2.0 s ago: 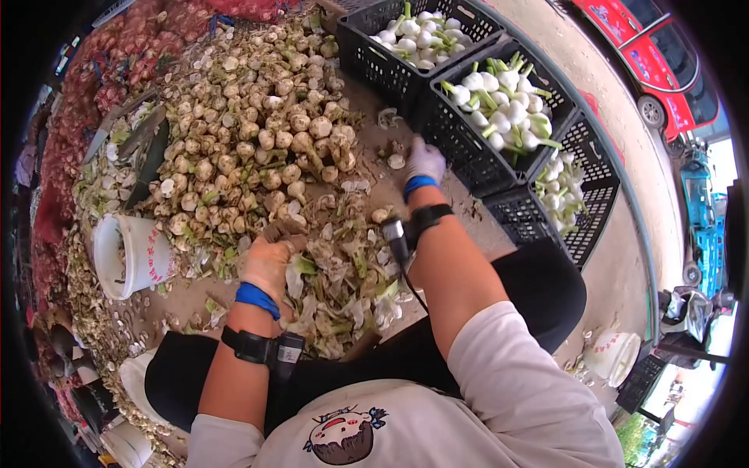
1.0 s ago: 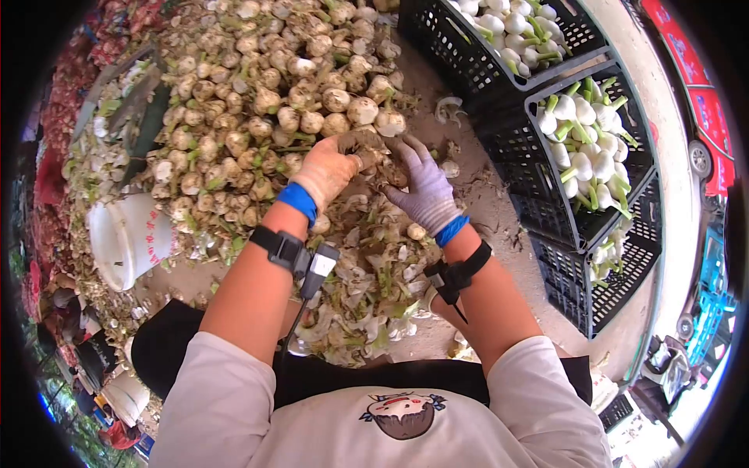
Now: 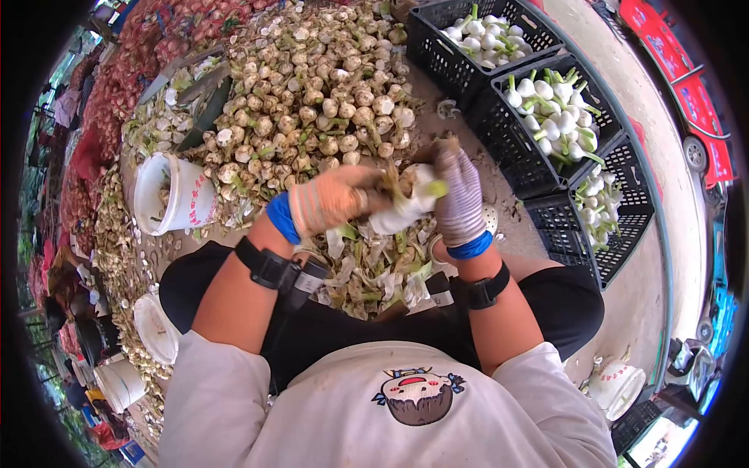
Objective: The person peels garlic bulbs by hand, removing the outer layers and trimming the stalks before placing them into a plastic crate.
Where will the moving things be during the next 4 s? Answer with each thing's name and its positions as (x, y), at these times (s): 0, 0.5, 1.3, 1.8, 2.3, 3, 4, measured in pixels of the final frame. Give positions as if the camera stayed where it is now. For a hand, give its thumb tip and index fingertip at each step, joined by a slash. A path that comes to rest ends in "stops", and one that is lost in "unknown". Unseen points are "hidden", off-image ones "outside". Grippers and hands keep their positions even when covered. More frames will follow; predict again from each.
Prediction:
garlic bulb with short stalk: (450, 152) (450, 152) (438, 145) (409, 154) (422, 172) (505, 164) hidden
small brownish garlic bulb: (459, 174) (459, 174) (459, 174) (459, 174) (459, 174) (459, 174) (402, 166)
left hand: (379, 196)/(393, 178) (358, 160)/(364, 149) (403, 146)/(396, 151) (394, 148)/(397, 149) (411, 169)/(419, 160) (407, 218)/(413, 213) (406, 157)/(404, 157)
right hand: (447, 143)/(426, 141) (423, 155)/(402, 154) (427, 142)/(442, 134) (404, 150)/(415, 128) (435, 143)/(428, 147) (510, 150)/(500, 142) (404, 173)/(413, 148)

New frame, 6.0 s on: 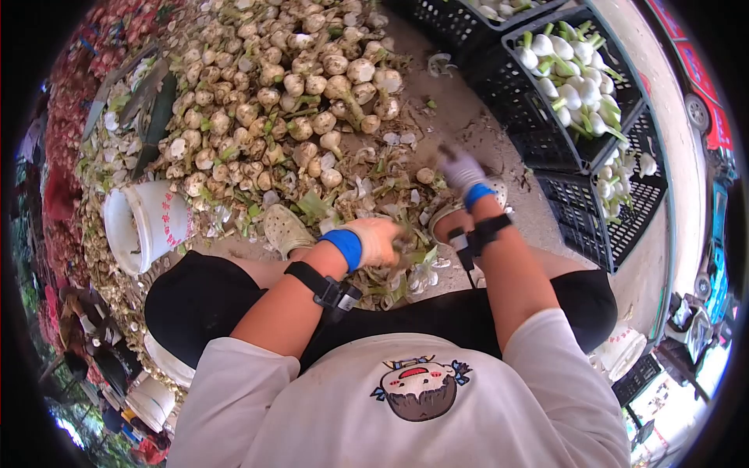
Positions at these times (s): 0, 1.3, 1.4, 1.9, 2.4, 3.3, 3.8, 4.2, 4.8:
small garlic bulb with thin stalk: (425, 175) (417, 179) (417, 182) (412, 212) (388, 181) (386, 190) (394, 192) (416, 206) (407, 184)
left hand: (398, 259)/(398, 241) (376, 207)/(372, 183) (385, 221)/(383, 193) (372, 245)/(379, 220) (345, 195)/(353, 174) (371, 207)/(370, 191) (361, 214)/(360, 190) (361, 223)/(362, 198) (374, 197)/(355, 172)
right hand: (439, 165)/(443, 152) (430, 183)/(410, 191) (429, 185)/(412, 195) (401, 255)/(404, 220) (384, 197)/(379, 175) (388, 194)/(387, 181) (396, 188)/(387, 196) (417, 170)/(397, 197) (413, 171)/(404, 170)

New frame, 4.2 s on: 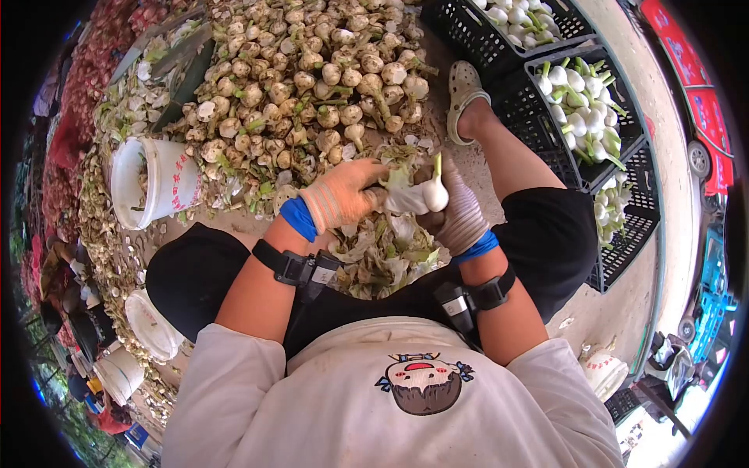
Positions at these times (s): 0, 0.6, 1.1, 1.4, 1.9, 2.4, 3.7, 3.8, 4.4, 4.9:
small garlic bulb with thin stalk: (434, 195) (428, 174) (647, 162) hidden hidden hidden hidden hidden hidden hidden
garlic bulb with pale green stalk: (355, 133) (355, 133) (373, 146) (385, 155) (408, 172) (422, 173) hidden hidden hidden hidden
large garlic bulb with thick green stalk: (329, 140) (329, 140) (329, 140) (329, 140) (329, 140) (329, 140) (402, 157) (407, 161) (427, 174) (428, 164)
left hand: (386, 198)/(389, 177) (400, 178)/(384, 155) (366, 160)/(369, 147) (360, 140)/(361, 127) (391, 162)/(391, 154) (402, 181)/(402, 165) (380, 131)/(377, 114) (395, 140)/(390, 126) (409, 176)/(416, 175) (387, 147)/(391, 133)
right hand: (444, 157)/(425, 177) (442, 157)/(431, 157) (588, 134)/(570, 112) (458, 124)/(441, 127) (406, 178)/(411, 144) (453, 138)/(429, 146) (399, 169)/(405, 123) (408, 174)/(412, 129) (457, 142)/(447, 135) (447, 147)/(437, 131)

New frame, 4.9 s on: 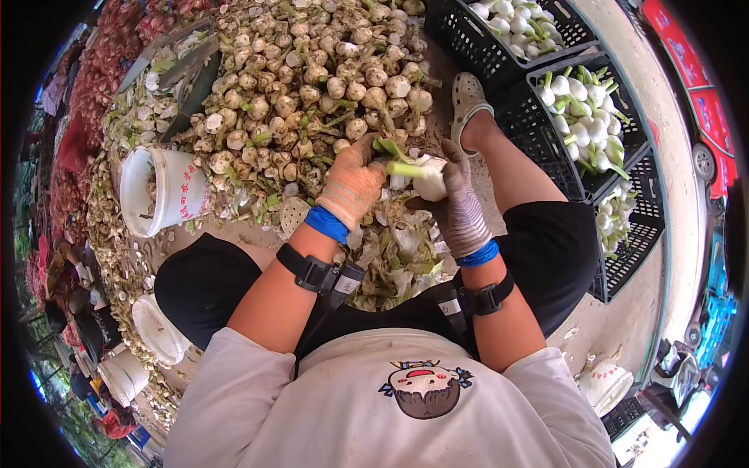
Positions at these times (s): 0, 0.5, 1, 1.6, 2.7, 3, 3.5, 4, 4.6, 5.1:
large garlic bulb with thick green stalk: (431, 179) (430, 201) (428, 187) (442, 183) hidden hidden hidden hidden hidden hidden
garlic bulb with pale stalk: (342, 146) (342, 146) (342, 146) (342, 146) (402, 142) (410, 165) (437, 182) (418, 181) (431, 181) (427, 182)
left hand: (389, 164)/(393, 149) (356, 155)/(354, 141) (392, 184)/(394, 155) (401, 268)/(414, 258) (378, 116)/(385, 115) (397, 161)/(396, 156) (416, 202)/(417, 182) (398, 176)/(393, 161) (394, 182)/(396, 156) (429, 189)/(407, 168)
right hand: (446, 164)/(438, 147) (441, 211)/(421, 169) (421, 202)/(424, 161) (449, 163)/(430, 161) (395, 156)/(404, 121) (404, 183)/(412, 142) (454, 159)/(431, 181) (408, 190)/(421, 165) (449, 164)/(425, 181) (445, 162)/(443, 157)

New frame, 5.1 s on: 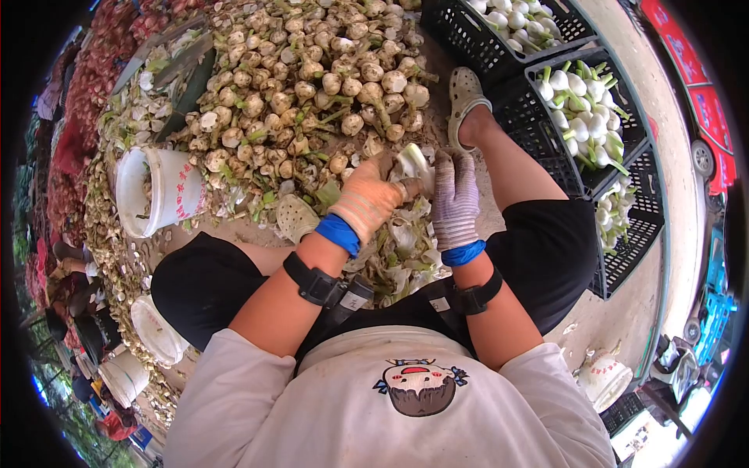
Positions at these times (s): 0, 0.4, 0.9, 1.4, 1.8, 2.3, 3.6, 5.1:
garlic bulb with pale stalk: (424, 179) (425, 186) (453, 167) (521, 134) hidden hidden hidden hidden
garlic bulb with green stalk: (338, 164) (338, 164) (338, 164) (338, 164) (364, 167) (404, 173) (424, 177) hidden
left hand: (426, 186)/(403, 164) (395, 169)/(385, 156) (421, 216)/(417, 203) (428, 174)/(423, 165) (348, 157)/(340, 143) (399, 166)/(387, 151) (408, 183)/(395, 170) (374, 148)/(376, 147)
right hand: (442, 158)/(440, 153) (433, 158)/(420, 163) (470, 151)/(455, 145) (550, 127)/(530, 110) (440, 130)/(427, 134) (407, 189)/(410, 142) (433, 153)/(419, 176) (435, 139)/(439, 127)

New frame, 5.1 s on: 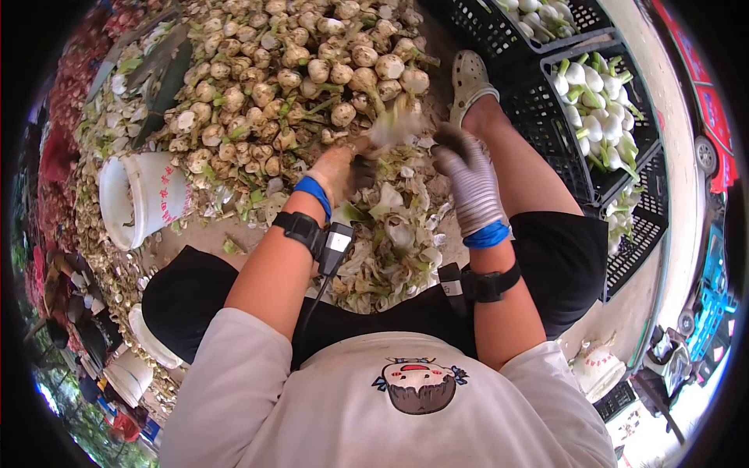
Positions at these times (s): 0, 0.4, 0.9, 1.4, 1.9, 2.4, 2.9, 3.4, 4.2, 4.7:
round garlic bulb: hidden (405, 181) (425, 178) (351, 119) (395, 172) (411, 156) hidden hidden hidden hidden
small garlic bulb: hidden hidden hidden hidden hidden hidden hidden (401, 150) (431, 187) (426, 179)
left hand: (367, 148)/(370, 146) (397, 168)/(381, 163) (392, 201)/(398, 175) (356, 177)/(364, 160) (356, 195)/(394, 176) (343, 173)/(337, 169) (325, 152)/(321, 130) (393, 156)/(408, 151) (402, 203)/(405, 181) (388, 165)/(386, 156)
right hand: (439, 146)/(443, 128) (404, 201)/(411, 161) (443, 171)/(426, 159) (453, 156)/(424, 163) (407, 191)/(390, 173) (433, 182)/(436, 170) (615, 193)/(598, 170) (405, 168)/(414, 137) (444, 172)/(426, 179) (443, 162)/(421, 181)

